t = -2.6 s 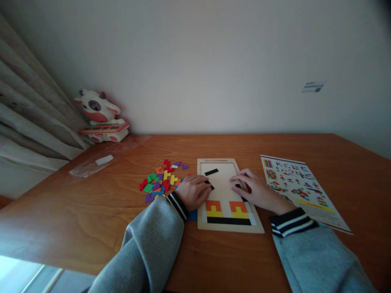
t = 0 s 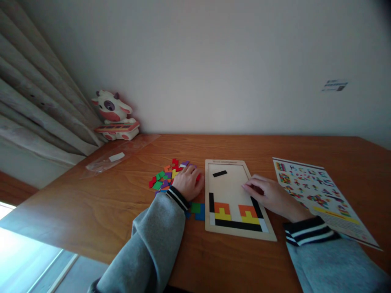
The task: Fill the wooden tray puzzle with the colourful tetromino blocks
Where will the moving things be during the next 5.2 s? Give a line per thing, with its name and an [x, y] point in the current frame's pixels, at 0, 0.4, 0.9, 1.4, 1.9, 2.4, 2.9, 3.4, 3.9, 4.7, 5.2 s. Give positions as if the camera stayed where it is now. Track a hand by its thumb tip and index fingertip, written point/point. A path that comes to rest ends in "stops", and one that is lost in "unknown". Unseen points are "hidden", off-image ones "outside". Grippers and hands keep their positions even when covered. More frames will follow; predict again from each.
green square block: [195, 208] [195, 208] [195, 208] [196, 206] [194, 203] [224, 179] [243, 186] [238, 196] [236, 200] [237, 194] [238, 193]
left hand: [203, 177]/[201, 176] [187, 174]/[189, 172] [165, 183]/[165, 175] [159, 181]/[161, 174] [163, 176]/[163, 172] [164, 174]/[162, 172] [160, 174]/[159, 173] [161, 175]/[162, 171] stops
right hand: [245, 187]/[245, 192] [246, 186]/[245, 188] [210, 201]/[210, 201] [195, 210]/[196, 204] [194, 208]/[194, 200] [221, 180]/[223, 174] [241, 191]/[242, 179] [237, 198]/[236, 192] [237, 199]/[234, 194] [236, 193]/[234, 189] [237, 193]/[236, 189]

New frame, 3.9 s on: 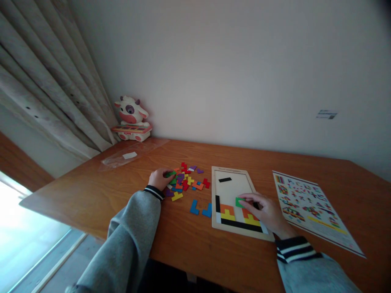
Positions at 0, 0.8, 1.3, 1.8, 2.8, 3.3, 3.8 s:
green square block: [240, 203] [240, 198] [242, 197] [238, 193] [237, 201] [242, 211] [242, 211]
green square block: hidden hidden hidden hidden [172, 173] [195, 174] [244, 201]
green square block: [171, 174] [170, 173] [170, 173] [169, 171] [173, 169] [193, 168] [226, 188]
left hand: [173, 175]/[172, 172] [172, 174]/[172, 171] [171, 174]/[172, 171] [169, 174]/[171, 169] [174, 172]/[173, 171] [194, 173]/[193, 173] [224, 193]/[226, 191]
right hand: [241, 202]/[238, 198] [240, 196]/[238, 194] [241, 196]/[239, 193] [238, 193]/[235, 191] [235, 201]/[234, 201] [235, 199]/[237, 207] [239, 194]/[237, 193]

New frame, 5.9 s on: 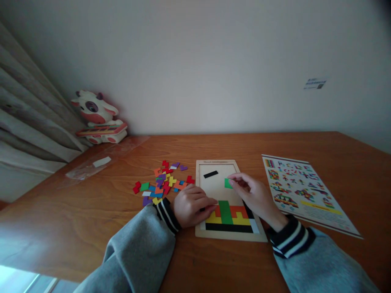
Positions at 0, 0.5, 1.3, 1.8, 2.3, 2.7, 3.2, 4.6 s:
green square block: [229, 183] [226, 186] [226, 182] [232, 182] [226, 179] [226, 178] [225, 178] [218, 193]
yellow T-shaped block: [172, 181] [172, 181] [172, 181] [172, 181] [172, 181] [172, 181] [173, 184] [216, 202]
left hand: [215, 207]/[218, 203] [215, 208]/[218, 205] [204, 193]/[210, 185] [203, 193]/[210, 187] [176, 189]/[179, 178] [173, 190]/[178, 180] [177, 188]/[177, 178] [211, 194]/[217, 193]
right hand: [230, 181]/[227, 179] [228, 185]/[225, 181] [228, 187]/[223, 180] [232, 182]/[231, 184] [228, 191]/[223, 180] [228, 190]/[223, 178] [228, 190]/[223, 178] [222, 199]/[221, 204]

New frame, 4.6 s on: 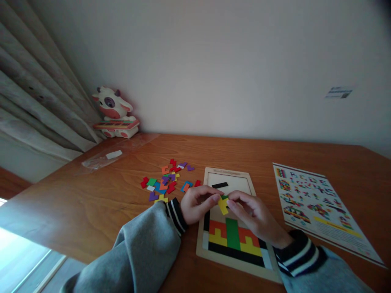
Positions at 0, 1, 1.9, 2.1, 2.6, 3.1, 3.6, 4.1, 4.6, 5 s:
green square block: [225, 197] [208, 183] [210, 184] [211, 185] [211, 186] [212, 186] [225, 194] [232, 187] stops
yellow T-shaped block: [223, 205] [219, 205] [216, 212] [215, 213] [216, 212] [216, 217] stops
left hand: [219, 197]/[224, 197] [208, 180]/[205, 179] [210, 182]/[206, 181] [211, 183]/[207, 181] [212, 184]/[208, 183] [212, 184]/[208, 182] [218, 195]/[216, 192] [219, 203]/[219, 202] [181, 179]/[180, 178] [182, 179]/[183, 175]
right hand: [229, 203]/[227, 209] [223, 203]/[221, 202] [218, 209]/[215, 207] [217, 209]/[215, 207] [217, 213]/[216, 207] [216, 210]/[219, 211] [224, 197]/[225, 202] [232, 192]/[232, 195] stops

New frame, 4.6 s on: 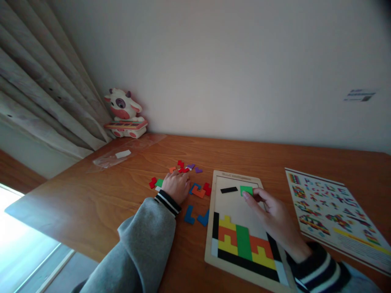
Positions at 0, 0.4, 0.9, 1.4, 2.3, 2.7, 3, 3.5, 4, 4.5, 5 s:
green square block: [246, 191] [246, 191] [250, 188] [266, 188] [266, 191] [266, 193] stops
yellow T-shaped block: [189, 178] [191, 179] [193, 179] [194, 178] [214, 185] [239, 213] [254, 205] [256, 221] [258, 226] [261, 232] [261, 234]
left hand: [189, 181]/[188, 179] [191, 180]/[191, 177] [191, 181]/[193, 181] [197, 182]/[194, 182] [208, 187]/[212, 184] [230, 217]/[231, 216] [230, 218]/[235, 216] [230, 226]/[235, 223] [232, 235]/[236, 228] [232, 236]/[236, 228] [233, 238]/[235, 231]
right hand: [245, 195]/[245, 200] [244, 195]/[246, 200] [247, 193]/[247, 196] [263, 189]/[260, 185] [262, 187]/[260, 185] [236, 217]/[236, 215] [253, 204]/[247, 197] [250, 218]/[249, 217] [252, 220]/[252, 221] [253, 227]/[252, 225] [256, 198]/[254, 204]

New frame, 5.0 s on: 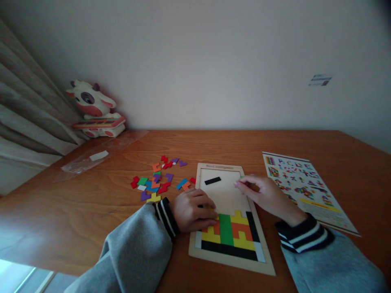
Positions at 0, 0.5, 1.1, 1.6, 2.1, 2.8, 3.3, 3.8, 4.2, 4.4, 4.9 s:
green square block: [244, 179] [244, 180] [246, 178] [236, 180] [233, 172] [235, 172] [231, 177] stops
blue L-shaped block: [190, 211] [190, 211] [190, 211] [190, 211] [190, 211] [187, 197] [184, 189] [184, 189] [187, 195] [186, 196] [177, 190]
left hand: [216, 224]/[218, 217] [214, 213]/[217, 208] [211, 205]/[214, 203] [210, 202]/[213, 197] [186, 191]/[193, 183] [189, 202]/[193, 182] [183, 185]/[185, 173] [176, 177]/[169, 160] [181, 190]/[180, 171] [188, 193]/[189, 169] [182, 186]/[184, 177]
right hand: [236, 184]/[235, 189] [244, 175]/[242, 173] [244, 181]/[242, 174] [236, 182]/[234, 175] [233, 175]/[232, 169] [235, 176]/[233, 170] [231, 179]/[228, 174] stops

